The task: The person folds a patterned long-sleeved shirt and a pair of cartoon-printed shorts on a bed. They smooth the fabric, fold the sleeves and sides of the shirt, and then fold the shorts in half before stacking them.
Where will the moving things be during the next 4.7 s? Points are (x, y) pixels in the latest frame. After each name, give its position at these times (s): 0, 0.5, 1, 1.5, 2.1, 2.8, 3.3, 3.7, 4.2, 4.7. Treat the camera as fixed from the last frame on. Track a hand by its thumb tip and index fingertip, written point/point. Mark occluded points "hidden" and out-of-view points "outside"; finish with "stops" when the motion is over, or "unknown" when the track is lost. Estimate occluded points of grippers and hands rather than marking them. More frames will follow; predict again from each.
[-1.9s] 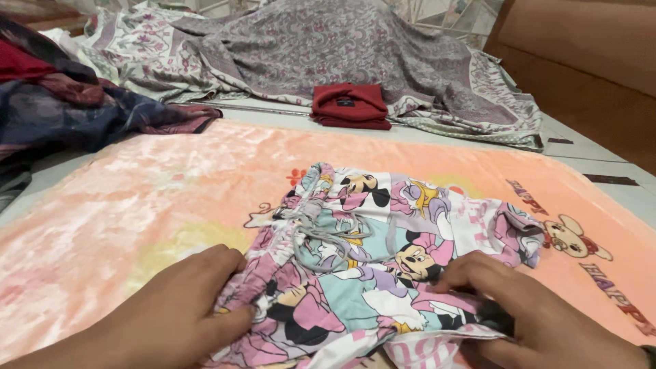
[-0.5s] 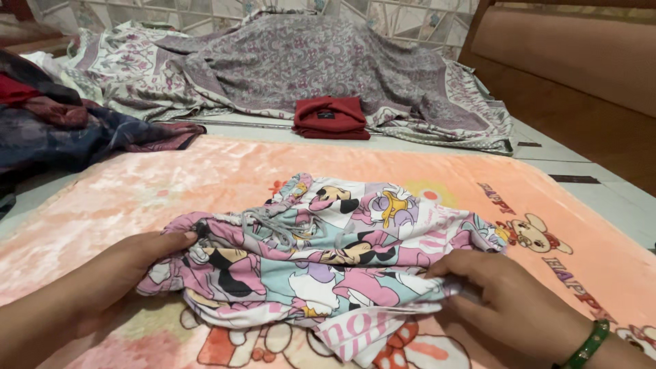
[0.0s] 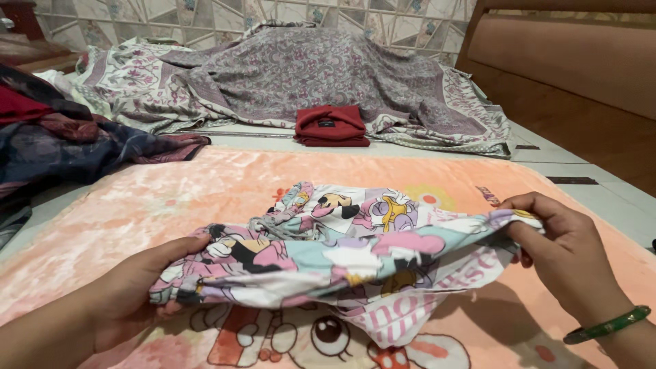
cartoon-printed shorts: (343, 256) (308, 299) (300, 105) (264, 264) (250, 248) (253, 260) (246, 262) (264, 251) (247, 255) (252, 259)
left hand: (201, 236)/(210, 266) (155, 297)/(221, 287) (177, 68)/(195, 80) (136, 315)/(115, 295) outside/(222, 351) (187, 330)/(182, 303) outside/(198, 345) (198, 325)/(211, 309) (171, 329)/(221, 291) (181, 324)/(206, 298)
right hand: (507, 226)/(496, 217) (505, 220)/(479, 227) (523, 119)/(508, 117) (460, 347)/(442, 311) (409, 327)/(382, 309) (372, 360)/(373, 336) (364, 333)/(366, 325) (366, 315)/(368, 318) (365, 306)/(367, 305) (363, 328)/(364, 323)

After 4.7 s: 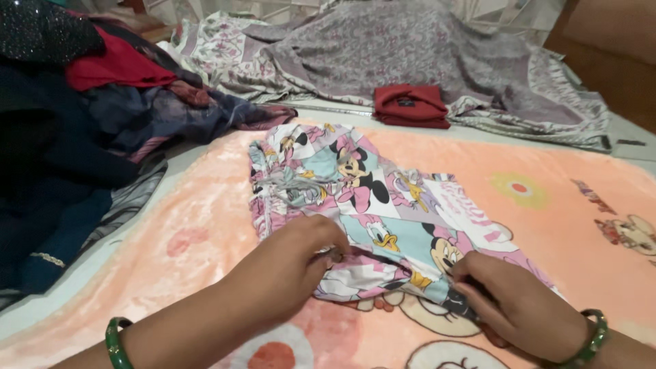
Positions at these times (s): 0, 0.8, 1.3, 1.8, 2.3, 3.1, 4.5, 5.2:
cartoon-printed shorts: (369, 220) (363, 221) (357, 210) (356, 210) (338, 208) (364, 224) (369, 217) (363, 213)
left hand: (325, 260)/(341, 244) (300, 279)/(262, 279) (300, 190)/(309, 190) (282, 170)/(289, 172) (273, 176)/(274, 180) (257, 175)/(262, 168) (255, 202)/(250, 200) (251, 186)/(248, 179)
right hand: (458, 291)/(456, 288) (365, 312)/(363, 294) (344, 304)/(323, 270) (412, 303)/(412, 289) (378, 306)/(378, 282) (455, 322)/(450, 314) (515, 274)/(542, 299) (530, 233)/(537, 243)

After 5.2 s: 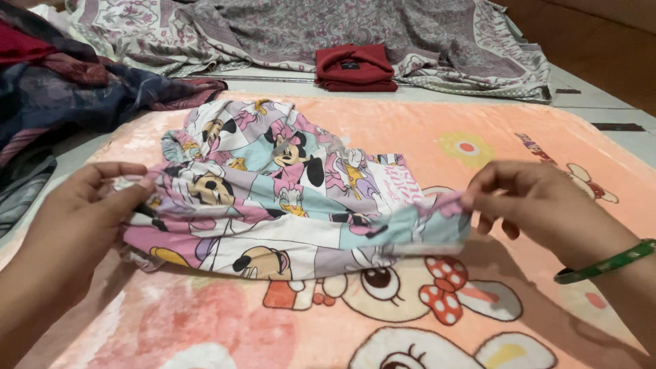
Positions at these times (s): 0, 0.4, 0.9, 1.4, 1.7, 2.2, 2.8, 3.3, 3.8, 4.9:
cartoon-printed shorts: (287, 200) (296, 172) (311, 111) outside (303, 138) (342, 80) (346, 243) (358, 243) (328, 232) (328, 226)
left hand: (145, 184)/(144, 174) (80, 138)/(84, 126) (60, 68)/(65, 21) outside outside (152, 46)/(173, 8) (152, 368)/(168, 332) outside/(376, 360) (391, 343)/(388, 327) (412, 355)/(422, 347)
right hand: (467, 200)/(475, 210) (550, 132)/(540, 127) (571, 72)/(570, 64) outside (549, 20)/(545, 21) (588, 118)/(588, 119) (573, 321)/(581, 318) (502, 230)/(491, 220) (417, 172)/(430, 183) (423, 155)/(415, 136)

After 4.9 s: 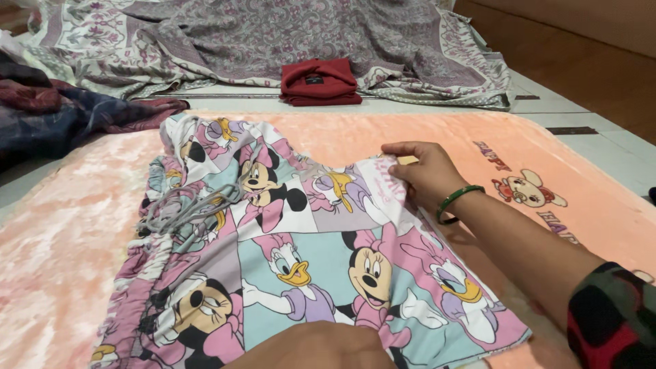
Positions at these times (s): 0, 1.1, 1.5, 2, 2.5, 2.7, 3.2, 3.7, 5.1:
cartoon-printed shorts: (292, 251) (324, 249) (315, 244) (303, 249) (297, 249) (291, 242) (283, 250) (307, 265) (292, 241)
left hand: outside (377, 184)/(397, 183) (376, 183)/(379, 169) (386, 172)/(382, 154) (382, 178)/(376, 173) (381, 190)/(376, 173) (386, 192)/(379, 174) (267, 249)/(247, 193) (226, 298)/(203, 225)
right hand: (389, 173)/(382, 154) (489, 311)/(494, 299) (511, 328)/(507, 303) outside/(507, 331) outside/(489, 330) (530, 368)/(488, 328) (433, 319)/(409, 242) (445, 326)/(420, 245) (351, 195)/(356, 179)

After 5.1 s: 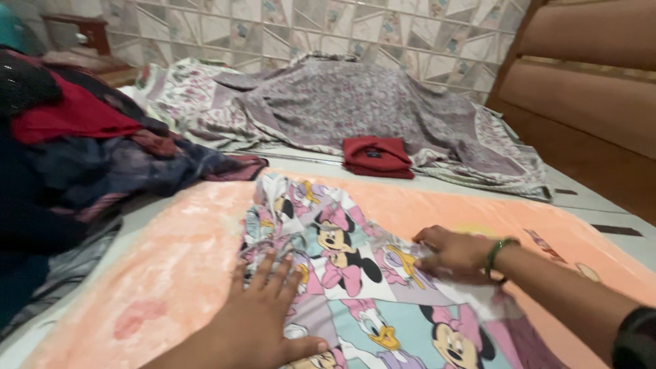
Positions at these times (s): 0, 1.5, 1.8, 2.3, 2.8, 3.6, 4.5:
cartoon-printed shorts: (364, 297) (371, 323) (374, 326) (368, 320) (364, 312) (372, 318) (361, 316)
right hand: (416, 258)/(416, 243) outside/(546, 365) outside (494, 281)/(504, 291) (457, 249)/(464, 246) (440, 251)/(446, 239) (375, 352)/(360, 283)

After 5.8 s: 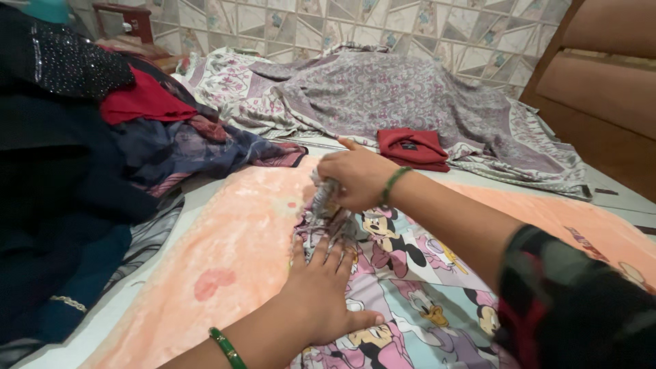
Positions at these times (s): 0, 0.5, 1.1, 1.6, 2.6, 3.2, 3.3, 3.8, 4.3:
cartoon-printed shorts: (400, 292) (408, 305) (395, 299) (427, 318) (458, 325) (451, 327) (448, 326) (443, 326) (445, 321)
left hand: (380, 322)/(349, 248) (348, 284)/(344, 250) (348, 296)/(355, 270) (357, 295)/(353, 268) (350, 321)/(360, 292) (353, 329)/(358, 299) (351, 329)/(356, 299) (349, 328)/(355, 301) (363, 313)/(360, 288)
right hand: (338, 203)/(327, 187) (374, 275)/(365, 264) (349, 208)/(335, 199) (491, 283)/(474, 263) (539, 264)/(543, 250) (522, 292)/(508, 265) (511, 301)/(493, 272) (562, 285)/(558, 279) (537, 278)/(555, 289)

